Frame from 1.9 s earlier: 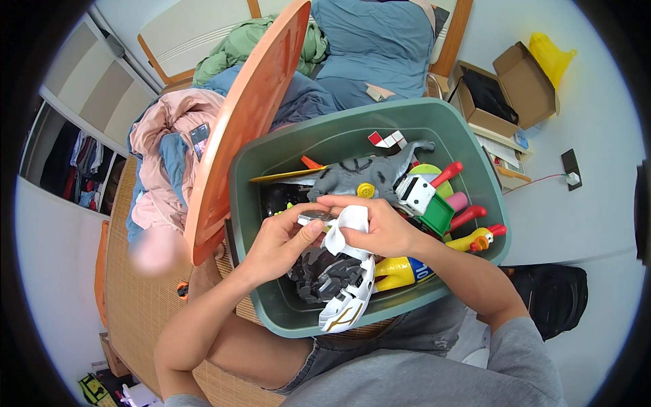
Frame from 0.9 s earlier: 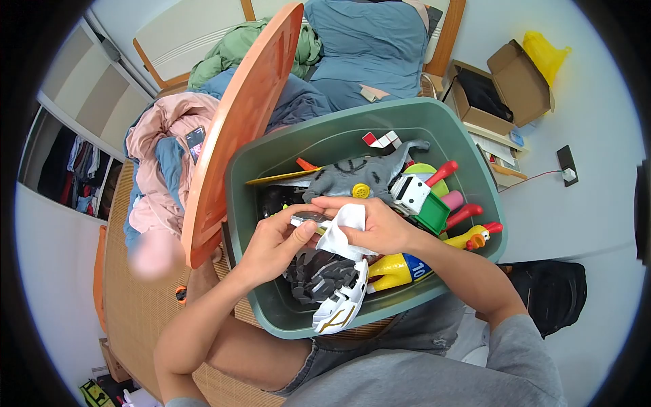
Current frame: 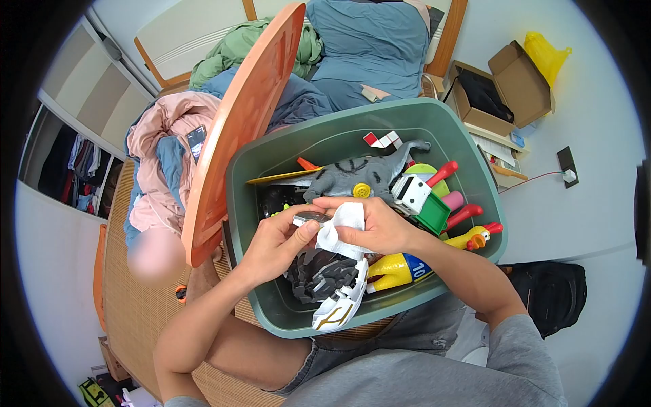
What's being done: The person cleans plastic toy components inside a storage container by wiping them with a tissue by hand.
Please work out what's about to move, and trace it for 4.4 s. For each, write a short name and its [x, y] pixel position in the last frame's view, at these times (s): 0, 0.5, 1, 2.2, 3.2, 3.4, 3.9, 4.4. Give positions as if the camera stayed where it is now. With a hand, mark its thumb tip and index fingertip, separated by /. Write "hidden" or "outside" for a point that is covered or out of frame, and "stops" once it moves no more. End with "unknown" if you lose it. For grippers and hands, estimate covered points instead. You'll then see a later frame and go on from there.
white and gray transforming robot toy: [328, 275] [329, 274] [329, 275] [322, 275] [305, 256] [304, 255] [308, 256] [309, 261]
white tissue: [343, 229] [344, 230] [347, 231] [356, 232] [344, 245] [347, 240] [347, 235] [348, 231]
left hand: [318, 223]/[322, 214] [317, 224]/[323, 214] [316, 223]/[324, 214] [299, 219]/[317, 207] [293, 201]/[313, 208] [320, 225]/[321, 216] stops
right hand: [336, 233]/[318, 204] [337, 234]/[318, 204] [338, 234]/[318, 204] [351, 242]/[321, 202] [342, 250]/[334, 217] [343, 238]/[337, 207] [342, 230]/[333, 207] [340, 221]/[330, 203]

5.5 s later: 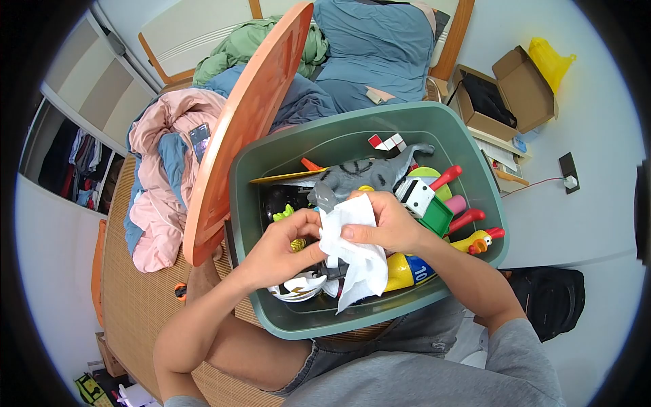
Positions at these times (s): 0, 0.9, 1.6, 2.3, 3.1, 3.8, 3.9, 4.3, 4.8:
white and gray transforming robot toy: [317, 271] [328, 267] [323, 266] [325, 261] [325, 270] [324, 275] [325, 279] [337, 266] [363, 254]
white tissue: [353, 245] [357, 249] [353, 249] [355, 260] [351, 252] [350, 251] [351, 254] [357, 236] [387, 230]
left hand: [329, 244]/[329, 226] [340, 266]/[334, 231] [339, 266]/[333, 236] [336, 266]/[334, 238] [335, 263]/[330, 236] [329, 265]/[330, 230] [327, 267]/[330, 234] [343, 252]/[340, 221] [367, 240]/[364, 209]
right hand: [345, 236]/[342, 220] [347, 240]/[353, 225] [344, 236]/[353, 226] [345, 252]/[352, 235] [342, 240]/[352, 228] [340, 242]/[346, 229] [339, 246]/[345, 231] [345, 216]/[348, 213] [372, 213]/[370, 200]

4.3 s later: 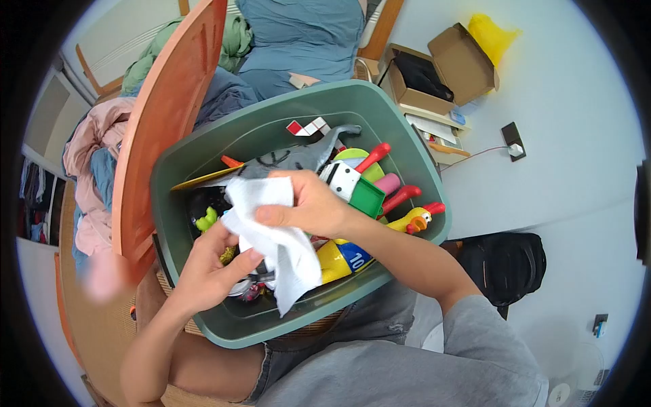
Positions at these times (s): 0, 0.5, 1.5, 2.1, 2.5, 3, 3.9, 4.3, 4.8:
white and gray transforming robot toy: [257, 270] [278, 255] [275, 207] [272, 213] [271, 213] [273, 218] [266, 234] stops
white tissue: [273, 234] [301, 225] [300, 193] [300, 205] [302, 201] [307, 205] [295, 219] [293, 216] [294, 222]
left hand: [259, 254]/[256, 220] [276, 240]/[274, 205] [279, 217]/[272, 176] [280, 226]/[272, 179] [285, 236]/[271, 185] [288, 239]/[273, 195] [273, 238]/[266, 196] [277, 235]/[269, 197] [276, 242]/[269, 200]
right hand: [255, 215]/[262, 210] [280, 209]/[280, 194] [286, 163]/[285, 153] [283, 182]/[276, 147] [284, 180]/[276, 159] [287, 171]/[276, 161] [287, 199]/[284, 172] [273, 193]/[274, 173] [274, 199]/[269, 177]

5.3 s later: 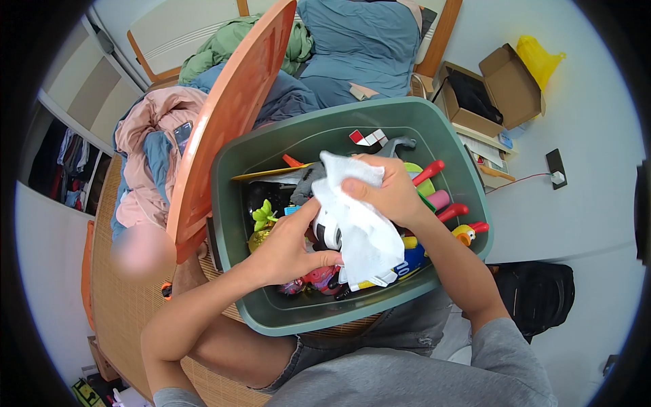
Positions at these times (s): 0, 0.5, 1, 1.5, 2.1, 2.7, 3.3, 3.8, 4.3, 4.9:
white and gray transforming robot toy: [327, 232] [319, 239] [318, 253] [322, 247] [326, 241] [324, 243] [324, 243] [322, 246] stops
white tissue: [358, 216] [347, 241] [344, 237] [346, 222] [353, 212] [361, 224] [358, 225] [362, 228] [366, 226] [368, 231]
left hand: [342, 254]/[337, 195] [330, 247]/[327, 206] [331, 250]/[329, 206] [339, 257]/[320, 219] [342, 257]/[328, 208] [340, 264]/[330, 204] [336, 263]/[327, 196] [337, 267]/[328, 201] [339, 267]/[328, 213] [340, 267]/[327, 213]
right hand: [342, 192]/[338, 178] [340, 243]/[333, 224] [335, 238]/[332, 222] [335, 207]/[335, 195] [339, 190]/[338, 177] [342, 196]/[335, 177] [342, 201]/[330, 181] [343, 202]/[334, 184] stops

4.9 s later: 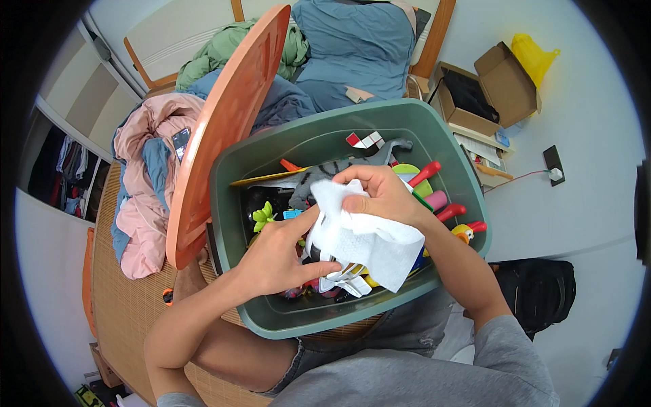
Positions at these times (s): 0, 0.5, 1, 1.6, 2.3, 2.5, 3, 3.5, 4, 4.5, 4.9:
white and gray transforming robot toy: [321, 253] [323, 251] [328, 245] [314, 264] [317, 265] [314, 256] [311, 250] [306, 247] [307, 213] [312, 217] [311, 201]
white tissue: [365, 233] [368, 230] [394, 183] [350, 218] [326, 253] [319, 234] [318, 234] [317, 221] [329, 188] [338, 193] [346, 185]
left hand: [338, 270]/[324, 216] [335, 270]/[329, 200] [307, 253]/[319, 201] [292, 198]/[318, 206] [311, 234]/[333, 215] [306, 201]/[323, 190] [299, 186]/[310, 180] [304, 178]/[305, 173] [304, 199]/[291, 166] [301, 249]/[300, 168] [254, 189]/[278, 151]
right hand: [341, 201]/[331, 189] [345, 199]/[328, 190] [385, 139]/[373, 133] [347, 207]/[343, 181] [335, 257]/[316, 250] [325, 237]/[310, 223] [324, 252]/[298, 223] [315, 240]/[301, 210] [321, 210]/[317, 174] [336, 196]/[333, 181] [337, 191]/[334, 173]

